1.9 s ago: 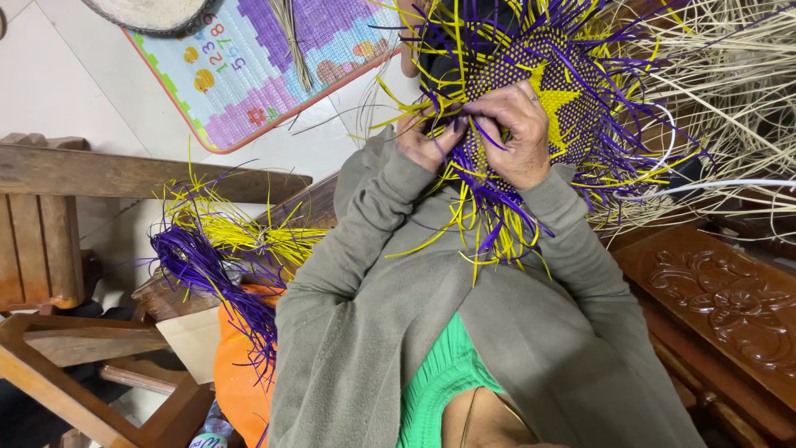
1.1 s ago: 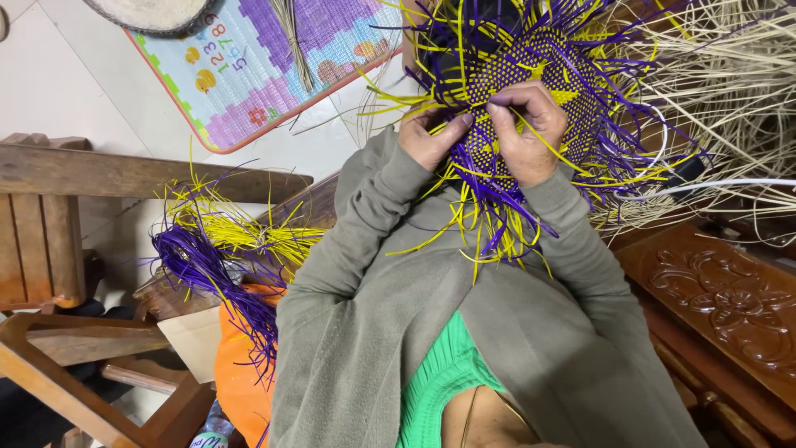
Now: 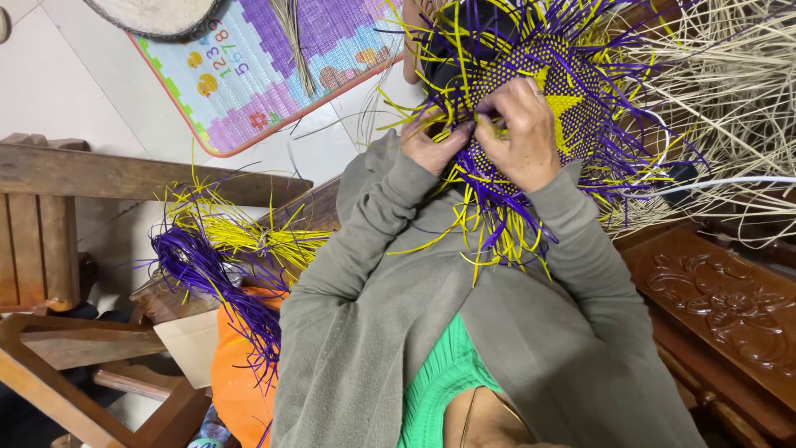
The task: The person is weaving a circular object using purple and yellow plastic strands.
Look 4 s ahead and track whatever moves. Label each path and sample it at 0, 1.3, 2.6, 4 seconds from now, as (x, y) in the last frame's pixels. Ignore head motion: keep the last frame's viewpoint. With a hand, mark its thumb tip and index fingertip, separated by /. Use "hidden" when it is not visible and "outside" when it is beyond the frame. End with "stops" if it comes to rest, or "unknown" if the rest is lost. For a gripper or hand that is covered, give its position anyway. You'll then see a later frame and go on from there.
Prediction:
left hand: (469, 128)/(465, 112) (438, 118)/(445, 111) (354, 148)/(362, 148) (460, 202)/(456, 189)
right hand: (482, 119)/(488, 110) (504, 119)/(509, 113) (511, 132)/(521, 127) (479, 195)/(480, 186)

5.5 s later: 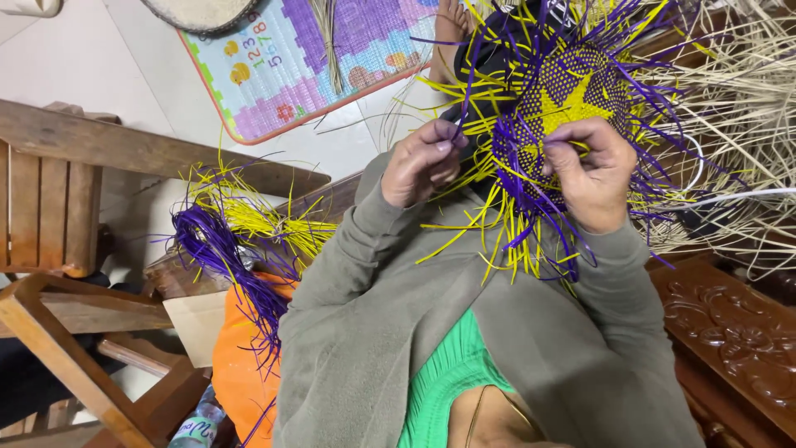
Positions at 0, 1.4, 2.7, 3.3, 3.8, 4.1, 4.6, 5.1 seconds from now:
loose purple strand: hidden hidden hidden (586, 129) (712, 79) (669, 63) (615, 79) outside
left hand: (444, 146)/(459, 142) (337, 114)/(341, 119) (478, 144)/(478, 131) (485, 162)/(488, 156) (457, 140)/(451, 142) (442, 145)/(435, 151) (417, 134)/(414, 145) (402, 122)/(406, 133)
right hand: (550, 141)/(554, 139) (546, 143)/(549, 137) (489, 146)/(501, 139) (568, 135)/(580, 127) (691, 80)/(703, 75) (650, 69)/(652, 70) (587, 81)/(592, 76) outside

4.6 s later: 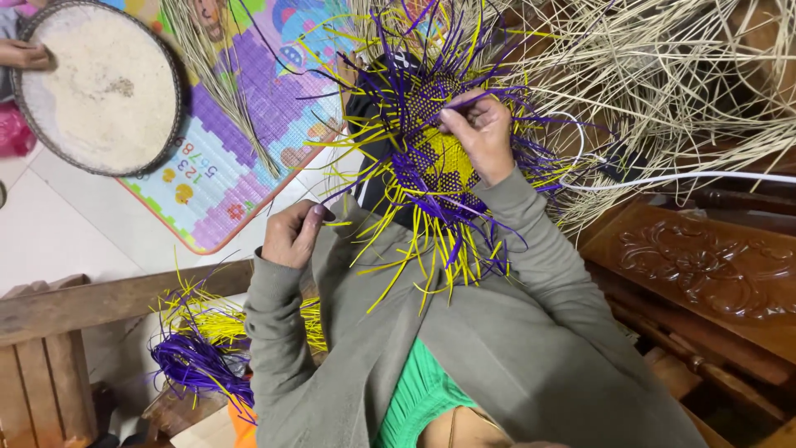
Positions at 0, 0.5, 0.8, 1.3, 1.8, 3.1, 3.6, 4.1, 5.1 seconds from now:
loose purple strand: (468, 103) (653, 116) hidden hidden hidden hidden hidden hidden hidden
left hand: (320, 209)/(324, 218) (297, 208)/(308, 213) (284, 187)/(282, 177) (382, 166)/(380, 161) (384, 162)/(377, 155) (380, 190)/(380, 179) (369, 157)/(366, 150) (374, 157)/(373, 152) (374, 154)/(370, 145)
right hand: (446, 113)/(449, 107) (637, 70)/(646, 72) (464, 118)/(461, 122) (423, 160)/(421, 154) (421, 157)/(422, 151) (407, 141)/(416, 138) stops

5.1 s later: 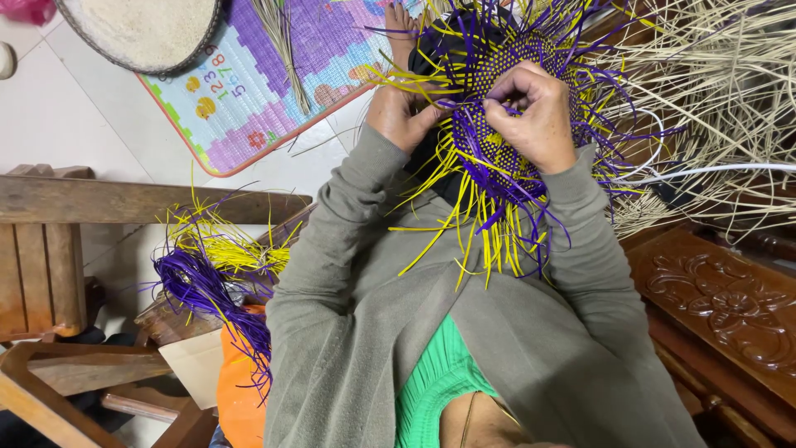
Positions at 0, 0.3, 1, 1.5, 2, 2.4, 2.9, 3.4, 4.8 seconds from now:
left hand: (446, 108)/(444, 96) (449, 108)/(444, 100) (450, 109)/(452, 93) (435, 139)/(435, 135) (435, 138)/(432, 126) (435, 132)/(440, 127) (434, 130)/(442, 129) (441, 129)/(444, 130) (447, 135)/(444, 125)
right hand: (489, 102)/(497, 100) (488, 102)/(497, 100) (474, 124)/(479, 109) (453, 144)/(446, 135) (446, 128)/(453, 119) (447, 121)/(439, 111) (455, 120)/(443, 111) (461, 147)/(452, 136) (457, 126)/(451, 109)

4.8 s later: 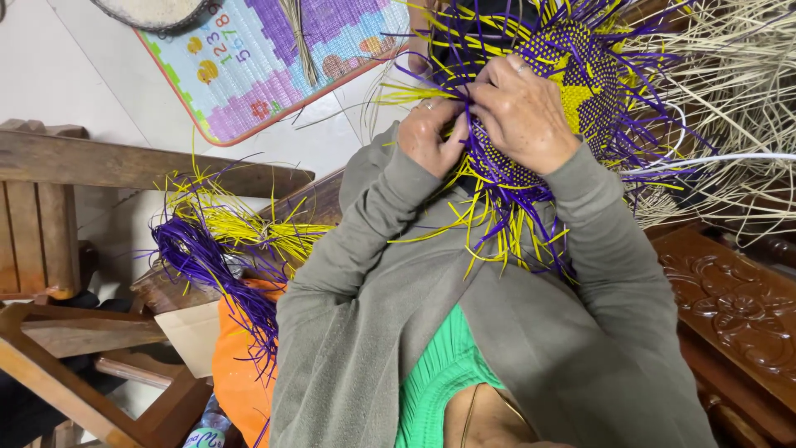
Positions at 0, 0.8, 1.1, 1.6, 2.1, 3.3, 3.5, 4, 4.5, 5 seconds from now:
left hand: (465, 120)/(463, 109) (466, 116)/(463, 108) (458, 106)/(466, 108) (469, 112)/(468, 109) (471, 109)/(471, 114) (473, 102)/(462, 118) (475, 112)/(465, 115) (480, 114)/(478, 106) (476, 108)/(474, 107) (471, 100)/(461, 126)
right hand: (478, 111)/(473, 93) (484, 111)/(482, 97) (491, 128)/(481, 115) (501, 114)/(486, 103) (503, 111)/(491, 100) (494, 106)/(494, 96) (485, 93)/(487, 80) (496, 112)/(515, 105) (497, 119)/(507, 114) (491, 143)/(491, 128)

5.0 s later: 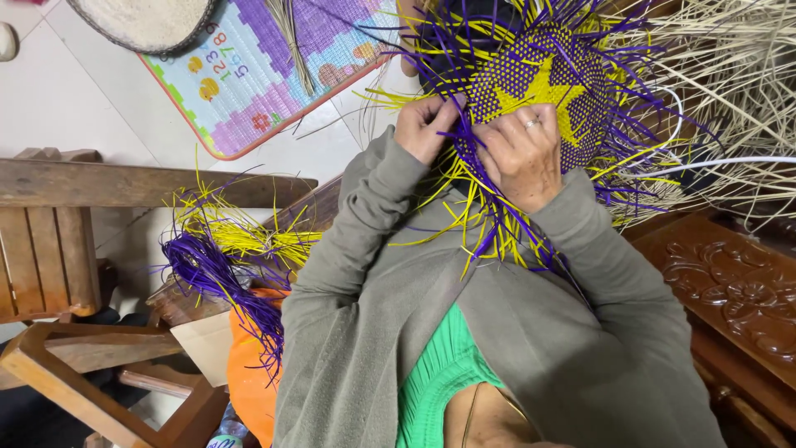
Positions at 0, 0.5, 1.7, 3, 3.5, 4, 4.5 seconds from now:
left hand: (459, 101)/(452, 128) (456, 93)/(444, 132) (459, 109)/(454, 128) (471, 119)/(454, 103) (472, 119)/(463, 102) (466, 121)/(468, 105) (466, 110)/(454, 115)
right hand: (480, 144)/(477, 130) (478, 139)/(479, 130) (484, 147)/(481, 130) (562, 117)/(564, 102) (485, 118)/(479, 103) (477, 123)/(474, 107) (490, 107)/(492, 100)

